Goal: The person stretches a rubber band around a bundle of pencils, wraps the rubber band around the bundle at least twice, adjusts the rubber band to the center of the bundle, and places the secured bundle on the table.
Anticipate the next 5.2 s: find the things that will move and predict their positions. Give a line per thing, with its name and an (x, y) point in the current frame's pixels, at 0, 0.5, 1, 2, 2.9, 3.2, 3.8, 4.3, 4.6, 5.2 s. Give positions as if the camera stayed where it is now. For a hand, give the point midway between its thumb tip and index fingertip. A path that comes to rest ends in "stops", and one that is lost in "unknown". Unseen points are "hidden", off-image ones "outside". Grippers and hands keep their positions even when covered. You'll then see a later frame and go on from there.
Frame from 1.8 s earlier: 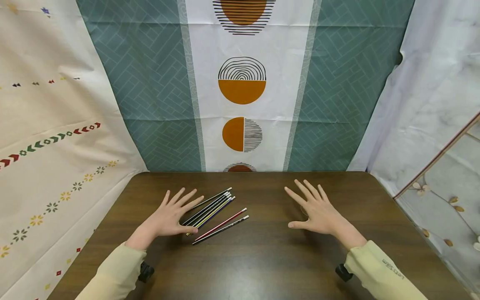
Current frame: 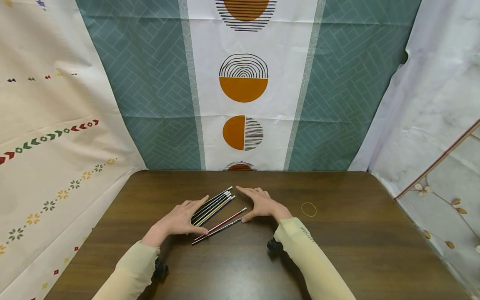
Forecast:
left hand: (205, 214) (207, 220) (208, 219) (204, 212) (198, 205) stops

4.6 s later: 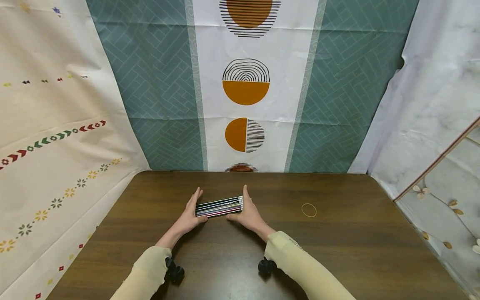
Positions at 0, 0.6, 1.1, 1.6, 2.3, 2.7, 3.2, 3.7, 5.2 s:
left hand: (201, 203) (201, 204) (201, 205) (202, 203) (203, 204) (205, 208) (206, 210) (208, 214) (205, 218)

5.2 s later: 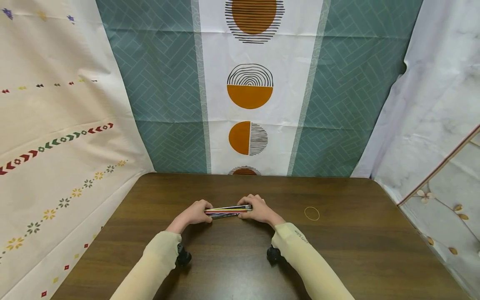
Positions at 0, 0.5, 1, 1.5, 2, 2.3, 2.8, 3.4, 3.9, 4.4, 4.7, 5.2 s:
bundle of pencils: (227, 211) (227, 211) (227, 211) (228, 211) (228, 212) (228, 212) (230, 210) (229, 206) (237, 205) (241, 207) (243, 210) (245, 213)
left hand: (208, 219) (209, 218) (214, 222) (217, 224) (222, 223) (229, 220) (231, 215) (229, 210) (237, 209) (242, 211) (244, 215) (246, 217)
right hand: (236, 212) (236, 214) (237, 214) (239, 213) (239, 212) (239, 213) (239, 212) (241, 197) (254, 194) (260, 199) (263, 202) (264, 204)

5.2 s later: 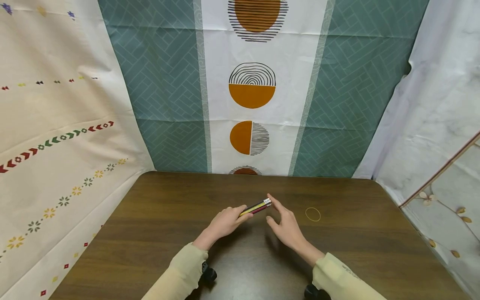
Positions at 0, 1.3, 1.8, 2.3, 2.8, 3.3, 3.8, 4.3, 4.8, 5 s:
left hand: (247, 217) (250, 221) (252, 221) (253, 223) (254, 224) (256, 225) (255, 221) stops
right hand: (265, 205) (267, 206) (269, 210) (268, 209) (270, 207) (272, 205) (272, 205) (271, 209) (299, 206) (304, 206)

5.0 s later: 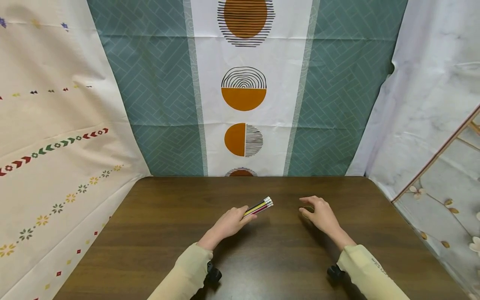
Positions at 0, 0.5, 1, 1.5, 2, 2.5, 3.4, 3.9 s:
yellow rubber band: (306, 212) (306, 211) (304, 212) (303, 215) (300, 219) (282, 209) (262, 214) (261, 211)
right hand: (299, 205) (302, 215) (304, 215) (305, 221) (300, 224) (282, 211) (259, 215) (267, 213)

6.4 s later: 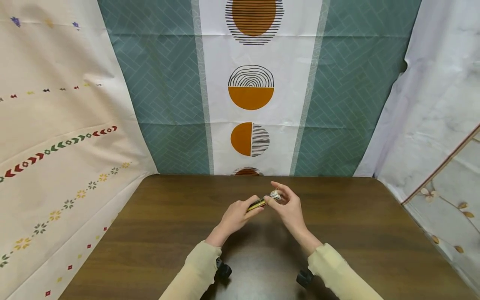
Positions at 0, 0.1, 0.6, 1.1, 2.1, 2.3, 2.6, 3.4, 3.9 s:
bundle of pencils: (254, 206) (256, 208) (257, 215) (261, 226) (256, 210) (255, 211) (254, 211) (256, 211) (260, 213)
yellow rubber band: (268, 197) (269, 197) (267, 204) (273, 216) (276, 202) (274, 201) (272, 203) (270, 210) (274, 212)
left hand: (259, 209) (261, 210) (258, 220) (268, 232) (263, 213) (261, 217) (258, 217) (258, 217) (255, 222)
right hand: (266, 190) (266, 191) (264, 197) (265, 199) (270, 196) (268, 199) (265, 203) (273, 211) (275, 213)

